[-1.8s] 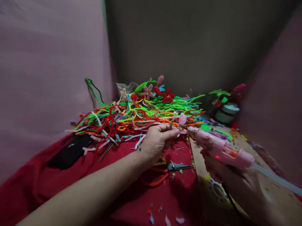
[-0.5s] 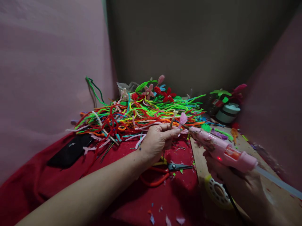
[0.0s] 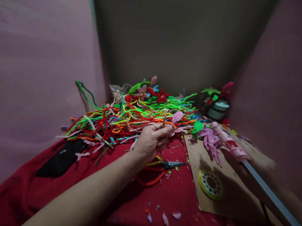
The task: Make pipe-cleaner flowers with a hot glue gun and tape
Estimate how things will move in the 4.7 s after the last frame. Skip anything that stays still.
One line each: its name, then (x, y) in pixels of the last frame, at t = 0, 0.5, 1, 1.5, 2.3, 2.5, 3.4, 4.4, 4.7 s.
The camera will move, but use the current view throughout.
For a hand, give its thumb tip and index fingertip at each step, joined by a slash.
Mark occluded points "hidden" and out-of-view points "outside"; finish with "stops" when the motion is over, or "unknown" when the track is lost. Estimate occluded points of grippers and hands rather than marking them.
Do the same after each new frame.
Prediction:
pink hot glue gun: (231, 144) (250, 160) (261, 165) stops
flower stem with pale stamens: (164, 124) (167, 127) (174, 131) (176, 135) (180, 138) (180, 138) (182, 139) (178, 133) (175, 131)
pink pipe-cleaner petal: (177, 117) (180, 121) (192, 129) (200, 127) (196, 130) (196, 130) (196, 133) (185, 117) (181, 118)
left hand: (173, 128)/(172, 132) (176, 131)/(173, 137) (185, 138)/(183, 145) (179, 130)/(183, 136) (182, 138)/(179, 141) (182, 140)/(179, 142) (185, 145)/(180, 145) (181, 134)/(179, 139) (179, 132)/(177, 135)
right hand: (224, 153)/(221, 139) (258, 169)/(255, 169) (191, 142)/(186, 139) (190, 136)/(193, 136) (185, 139)/(186, 138) (185, 139)/(187, 138) (185, 144)/(187, 140) (206, 134)/(202, 130) (223, 140)/(215, 137)

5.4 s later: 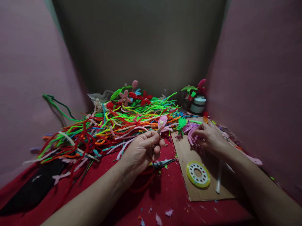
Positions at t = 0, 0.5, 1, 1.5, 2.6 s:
pink pipe-cleaner petal: hidden (193, 128) (199, 125) (183, 137) (182, 150)
right hand: (198, 138)/(193, 137) (196, 133)/(190, 134) (203, 125)/(203, 124) (191, 134)/(193, 135) (179, 147)/(179, 149)

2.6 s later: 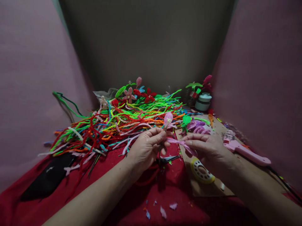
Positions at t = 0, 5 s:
pink pipe-cleaner petal: (168, 119) (165, 114)
pink pipe-cleaner petal: (187, 146) (176, 128)

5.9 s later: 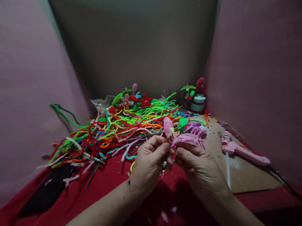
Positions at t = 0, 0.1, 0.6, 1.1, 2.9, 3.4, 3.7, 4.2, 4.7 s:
flower stem with pale stamens: (168, 143) (168, 143) (171, 145) (173, 146) (177, 154) (176, 153) (171, 147) (162, 136) (167, 142)
pink pipe-cleaner petal: (168, 126) (167, 125) (171, 127) (173, 129) (173, 137) (172, 137) (165, 129) (157, 122) (160, 127)
pink pipe-cleaner petal: (186, 139) (185, 139) (194, 141) (189, 144) (190, 139) (185, 134) (180, 129) (169, 123) (173, 128)
left hand: (171, 143)/(167, 147) (171, 144)/(167, 148) (173, 146)/(171, 146) (174, 149)/(171, 152) (179, 159)/(175, 159) (180, 156)/(178, 157) (174, 149)/(168, 152) (167, 140)/(161, 140) (171, 143)/(169, 141)
right hand: (176, 149)/(174, 146) (174, 146)/(173, 147) (179, 146)/(180, 143) (177, 150)/(177, 146) (180, 154)/(173, 148) (179, 155)/(173, 160) (182, 151)/(177, 139) (203, 130)/(200, 132) (199, 127)/(194, 122)

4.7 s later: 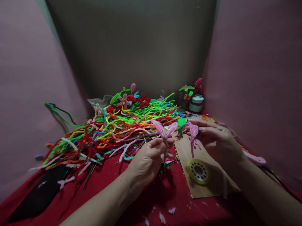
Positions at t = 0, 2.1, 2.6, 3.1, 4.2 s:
pink hot glue gun: (245, 154) (186, 122) (183, 126) (181, 129) (183, 129)
flower stem with pale stamens: (165, 143) (134, 123) (142, 127) stops
pink pipe-cleaner petal: (159, 127) (126, 109) (136, 114) stops
pink pipe-cleaner petal: (172, 129) (137, 110) (145, 114) stops
pink pipe-cleaner petal: (193, 131) (146, 114) (152, 118) stops
left hand: (170, 144)/(168, 142) (137, 122)/(136, 124) (145, 126)/(143, 128) stops
right hand: (198, 128)/(193, 123) (179, 135)/(177, 134) unknown

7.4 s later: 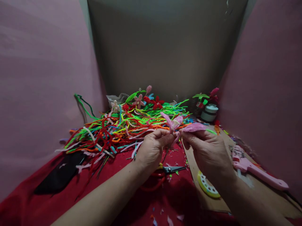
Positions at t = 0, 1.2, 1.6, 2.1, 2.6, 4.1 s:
flower stem with pale stamens: (171, 135) (174, 142) (177, 146) (178, 148) (181, 150) (172, 138)
pink pipe-cleaner petal: (167, 119) (172, 125) (173, 129) (174, 131) (175, 136) (163, 121)
pink pipe-cleaner petal: (177, 122) (180, 125) (182, 128) (182, 129) (182, 131) (172, 119)
pink pipe-cleaner petal: (194, 127) (190, 133) (193, 136) (195, 137) (197, 137) (183, 126)
left hand: (175, 135)/(173, 137) (179, 144)/(174, 145) (180, 152)/(180, 147) (181, 153)/(181, 151) (184, 156)/(181, 159) (175, 137)/(173, 144)
right hand: (181, 134)/(181, 137) (177, 142)/(179, 142) (179, 144)/(180, 144) (179, 147)/(180, 146) (182, 149)/(182, 153) (215, 141)/(212, 143)

